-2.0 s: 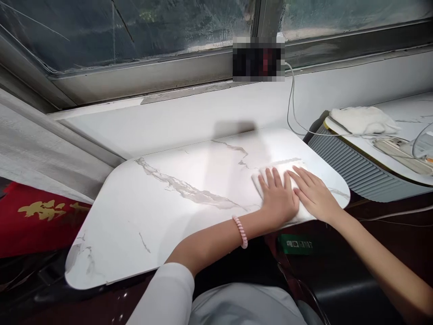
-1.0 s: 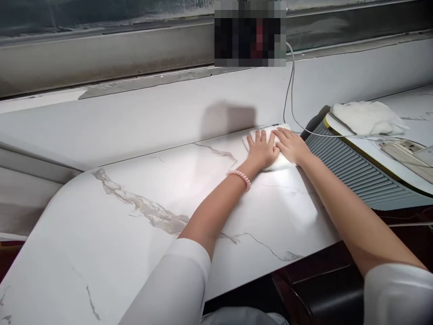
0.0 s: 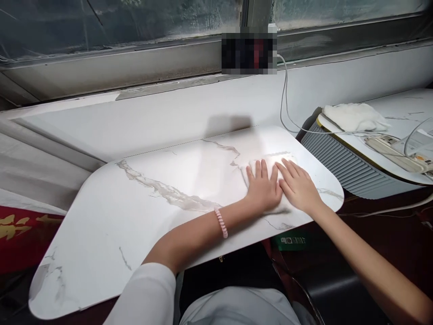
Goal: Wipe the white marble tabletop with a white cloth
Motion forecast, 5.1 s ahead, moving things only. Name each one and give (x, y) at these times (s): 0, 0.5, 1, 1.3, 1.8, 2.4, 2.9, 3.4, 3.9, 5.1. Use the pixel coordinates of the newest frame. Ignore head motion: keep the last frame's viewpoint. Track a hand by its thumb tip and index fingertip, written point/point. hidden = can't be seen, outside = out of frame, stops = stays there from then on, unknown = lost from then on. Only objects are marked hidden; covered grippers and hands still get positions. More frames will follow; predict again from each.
folded white cloth: (271, 184) (268, 201) (242, 152) (239, 144) (239, 160) (231, 221) (215, 185) (205, 154) (206, 182) (162, 168)
left hand: (281, 183)/(275, 166) (275, 199)/(271, 178) (241, 147)/(242, 138) (236, 137)/(237, 131) (236, 152)/(236, 143) (234, 217)/(231, 195) (214, 176)/(212, 163) (197, 141)/(202, 138) (204, 173)/(204, 162) (152, 161)/(158, 152)
right hand: (281, 179)/(276, 165) (276, 193)/(269, 175) (246, 146)/(243, 138) (242, 137)/(238, 130) (241, 151)/(239, 143) (238, 214)/(233, 194) (218, 174)/(214, 163) (207, 147)/(205, 139) (209, 176)/(209, 163) (159, 163)/(158, 154)

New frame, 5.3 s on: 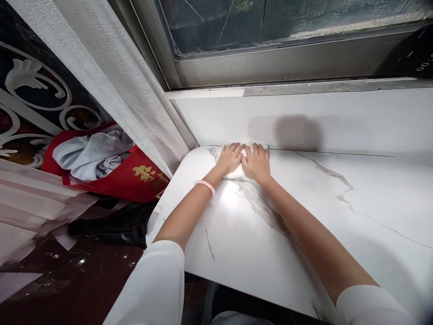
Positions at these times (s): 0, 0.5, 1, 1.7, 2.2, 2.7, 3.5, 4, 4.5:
folded white cloth: (242, 162) (218, 196) (186, 225) (212, 161) (219, 177) (247, 256) (268, 170) (273, 170) (318, 261)
left hand: (240, 152)/(244, 145) (211, 187)/(217, 175) (178, 213)/(184, 198) (208, 153)/(212, 146) (215, 170)/(219, 160) (243, 244)/(245, 219) (265, 161)/(268, 152) (271, 162)/(271, 152) (323, 248)/(318, 221)
right hand: (246, 156)/(246, 147) (216, 192)/(219, 176) (184, 218)/(185, 198) (214, 157)/(213, 148) (222, 173)/(221, 161) (249, 252)/(244, 223) (275, 162)/(269, 153) (279, 163)/(274, 154) (328, 251)/(316, 222)

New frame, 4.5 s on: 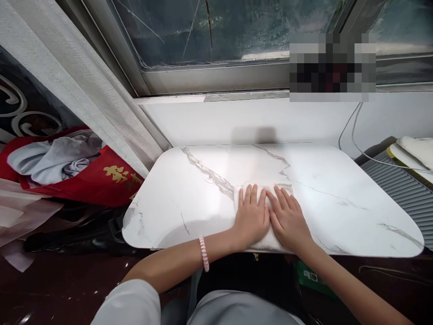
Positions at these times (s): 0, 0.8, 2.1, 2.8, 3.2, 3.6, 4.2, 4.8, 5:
folded white cloth: (266, 218) (277, 163) (353, 239) (330, 171) (320, 155) (317, 162) (308, 213) (284, 198) (277, 178)
left hand: (267, 206)/(265, 190) (276, 155)/(276, 148) (361, 231)/(349, 206) (331, 164)/(329, 156) (319, 147)/(321, 144) (318, 153)/(317, 148) (316, 202)/(314, 189) (286, 187)/(288, 177) (278, 169)/(279, 161)
right hand: (271, 209)/(265, 192) (281, 156)/(276, 148) (361, 232)/(348, 210) (335, 164)/(330, 156) (325, 149)/(319, 143) (324, 156)/(319, 148) (319, 206)/(316, 192) (291, 190)/(289, 178) (283, 171)/(281, 162)

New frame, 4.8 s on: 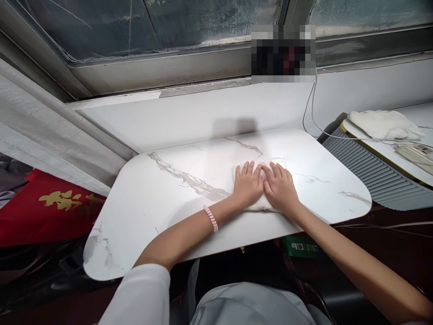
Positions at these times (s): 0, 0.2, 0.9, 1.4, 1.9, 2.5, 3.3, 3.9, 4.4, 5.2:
folded white cloth: (260, 187) (252, 169) (244, 152) (235, 204) (208, 202) (198, 157) (167, 231) (141, 207) (154, 166) (180, 198)
left hand: (261, 176)/(261, 166) (251, 159)/(252, 152) (241, 145)/(241, 138) (233, 196)/(233, 181) (205, 194)/(204, 178) (194, 149)/(195, 142) (161, 222)/(165, 204) (133, 198)/(139, 185) (146, 156)/(150, 150) (174, 190)/(174, 178)
right hand: (265, 178)/(262, 167) (256, 161)/(254, 152) (247, 146)/(243, 139) (238, 197)/(234, 183) (211, 195)/(206, 183) (199, 149)/(196, 144) (169, 228)/(163, 208) (138, 206)/(138, 190) (152, 161)/(150, 154) (182, 197)/(177, 183)

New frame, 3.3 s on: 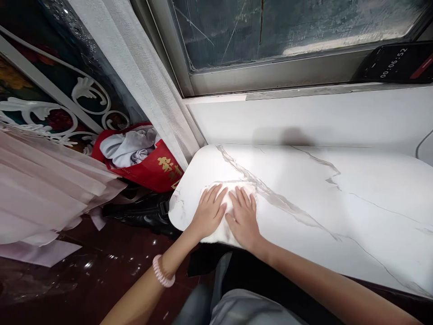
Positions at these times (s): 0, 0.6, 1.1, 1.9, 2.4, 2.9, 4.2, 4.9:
folded white cloth: (227, 213) (207, 186) (219, 156) (239, 189) (262, 221) (263, 162) (327, 221) (320, 161)
left hand: (225, 204)/(228, 190) (203, 177)/(207, 168) (216, 146)/(218, 142) (236, 181)/(236, 170) (261, 212)/(262, 194) (261, 155)/(263, 148) (335, 211)/(327, 192) (325, 151)/(323, 146)
right hand: (230, 212)/(226, 193) (208, 184)/(208, 172) (220, 151)/(219, 145) (242, 189)/(239, 176) (266, 216)/(260, 196) (265, 155)/(264, 148) (338, 209)/(326, 195) (332, 151)/(324, 146)

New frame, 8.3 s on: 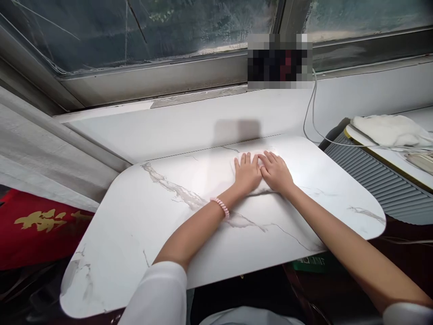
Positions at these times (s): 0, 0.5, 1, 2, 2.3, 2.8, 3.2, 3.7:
folded white cloth: (258, 174) (245, 159) (237, 218) (200, 165) (198, 164) (179, 218) (158, 266) (160, 183)
left hand: (258, 165)/(257, 156) (244, 153)/(243, 144) (237, 210)/(235, 192) (196, 161)/(198, 152) (195, 158)/(197, 150) (176, 216)/(179, 200) (150, 257)/(159, 231) (157, 178)/(160, 168)
right hand: (263, 166)/(258, 156) (249, 152)/(245, 144) (241, 210)/(237, 192) (201, 160)/(200, 151) (199, 158)/(199, 149) (180, 218)/(179, 200) (158, 274)/(153, 238) (158, 182)/(159, 169)

